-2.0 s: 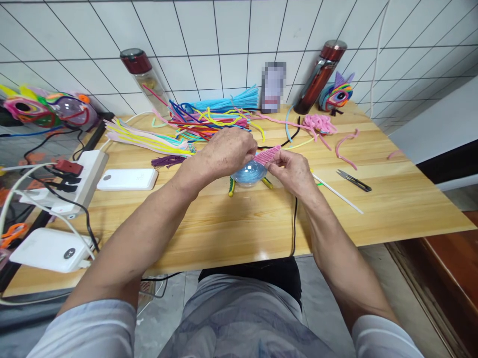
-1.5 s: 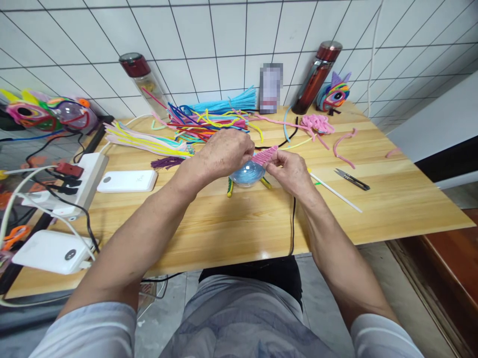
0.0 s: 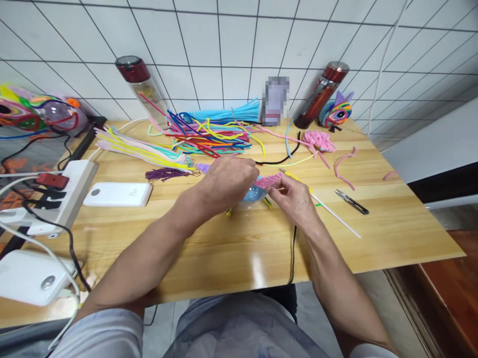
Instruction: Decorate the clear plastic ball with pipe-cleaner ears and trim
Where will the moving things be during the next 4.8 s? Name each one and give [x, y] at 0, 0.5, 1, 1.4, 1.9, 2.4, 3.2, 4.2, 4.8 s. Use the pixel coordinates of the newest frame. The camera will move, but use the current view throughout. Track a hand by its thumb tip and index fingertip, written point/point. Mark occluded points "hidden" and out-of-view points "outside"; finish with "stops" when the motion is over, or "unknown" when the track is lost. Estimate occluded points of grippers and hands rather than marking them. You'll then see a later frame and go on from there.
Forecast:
left hand: [246, 177]/[245, 184] [245, 183]/[244, 191] [252, 183]/[254, 190] [252, 184]/[253, 193] [249, 182]/[251, 188] [246, 202]/[248, 190] [243, 203]/[249, 190] [248, 180]/[246, 185] [245, 179]/[245, 184]
right hand: [268, 188]/[268, 191] [270, 190]/[266, 192] [272, 188]/[267, 189] [271, 194]/[266, 191] [261, 198]/[264, 178] [264, 206]/[265, 182] [273, 207]/[266, 199] [271, 193]/[270, 194] [272, 193]/[271, 196]

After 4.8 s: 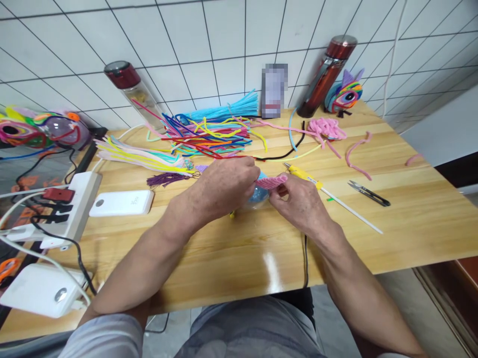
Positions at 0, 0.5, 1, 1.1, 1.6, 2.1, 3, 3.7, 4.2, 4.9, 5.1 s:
left hand: [246, 179]/[247, 184] [247, 181]/[248, 181] [250, 181]/[251, 181] [250, 181]/[251, 182] [250, 179]/[251, 181] [255, 178]/[250, 183] [271, 154]/[253, 176] [369, 283]/[321, 274] unknown
right hand: [277, 191]/[276, 194] [274, 194]/[275, 196] [271, 188]/[274, 192] [271, 187]/[274, 193] [270, 190]/[272, 192] [272, 187]/[274, 192] [299, 188]/[303, 178] [348, 294]/[348, 308] [362, 337]/[338, 317] [299, 250]/[294, 257] [290, 247]/[286, 246]

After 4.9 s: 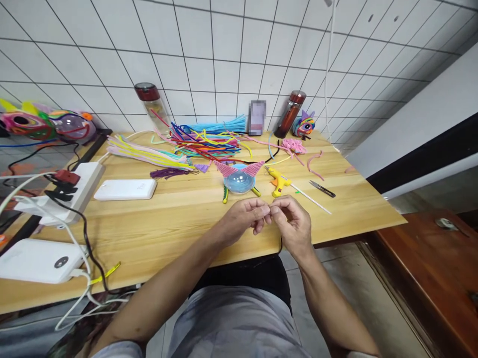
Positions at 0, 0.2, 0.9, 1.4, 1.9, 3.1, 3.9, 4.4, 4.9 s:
left hand: [274, 208]/[266, 218] [269, 204]/[262, 213] [267, 202]/[264, 212] [264, 205]/[256, 218] [274, 208]/[264, 218] [248, 247]/[250, 242] [231, 228]/[228, 235] [224, 189]/[209, 167] [239, 193]/[227, 169]
right hand: [273, 206]/[270, 212] [268, 207]/[265, 208] [272, 205]/[270, 200] [264, 211]/[262, 207] [270, 213]/[269, 211] [296, 210]/[292, 216] [294, 214]/[292, 221] [309, 219]/[309, 220] [320, 202]/[323, 197]

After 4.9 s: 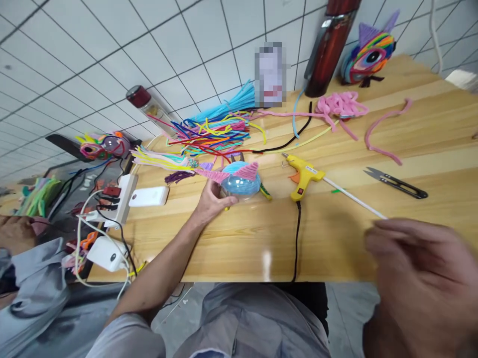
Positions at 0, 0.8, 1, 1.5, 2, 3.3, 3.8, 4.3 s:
left hand: [236, 201]/[227, 168] [243, 201]/[232, 171] [244, 202]/[232, 170] [245, 202]/[232, 170] [243, 203]/[232, 170] [184, 177]/[207, 165] [205, 166]/[212, 170] [191, 168]/[208, 165]
right hand: [366, 231]/[376, 220] [262, 182]/[267, 187] [261, 183]/[267, 188] [259, 182]/[264, 187] [260, 183]/[267, 190] [314, 213]/[314, 200] [321, 214]/[317, 204] [309, 210]/[310, 199]

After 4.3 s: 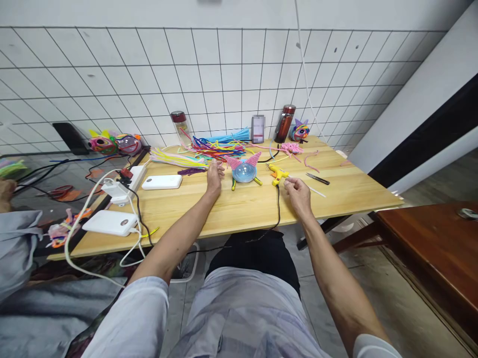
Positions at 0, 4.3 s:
right hand: [285, 181]/[284, 181] [280, 161]/[276, 160]

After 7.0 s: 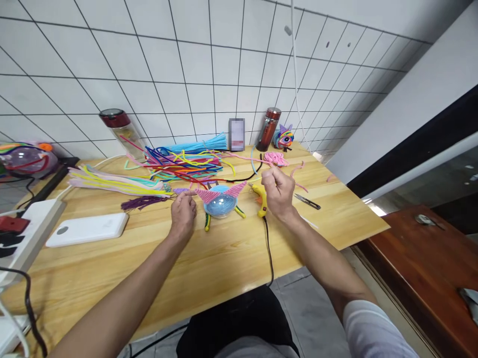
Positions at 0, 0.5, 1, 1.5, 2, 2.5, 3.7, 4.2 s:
left hand: [192, 196]/[192, 195] [195, 195]/[199, 192] [195, 195]/[198, 192] [192, 193]/[196, 199] [197, 193]/[196, 208] stops
right hand: [263, 173]/[265, 189] [257, 178]/[259, 193] [254, 179]/[257, 193] [256, 178]/[258, 193] [255, 178]/[257, 193] [255, 179]/[257, 193] stops

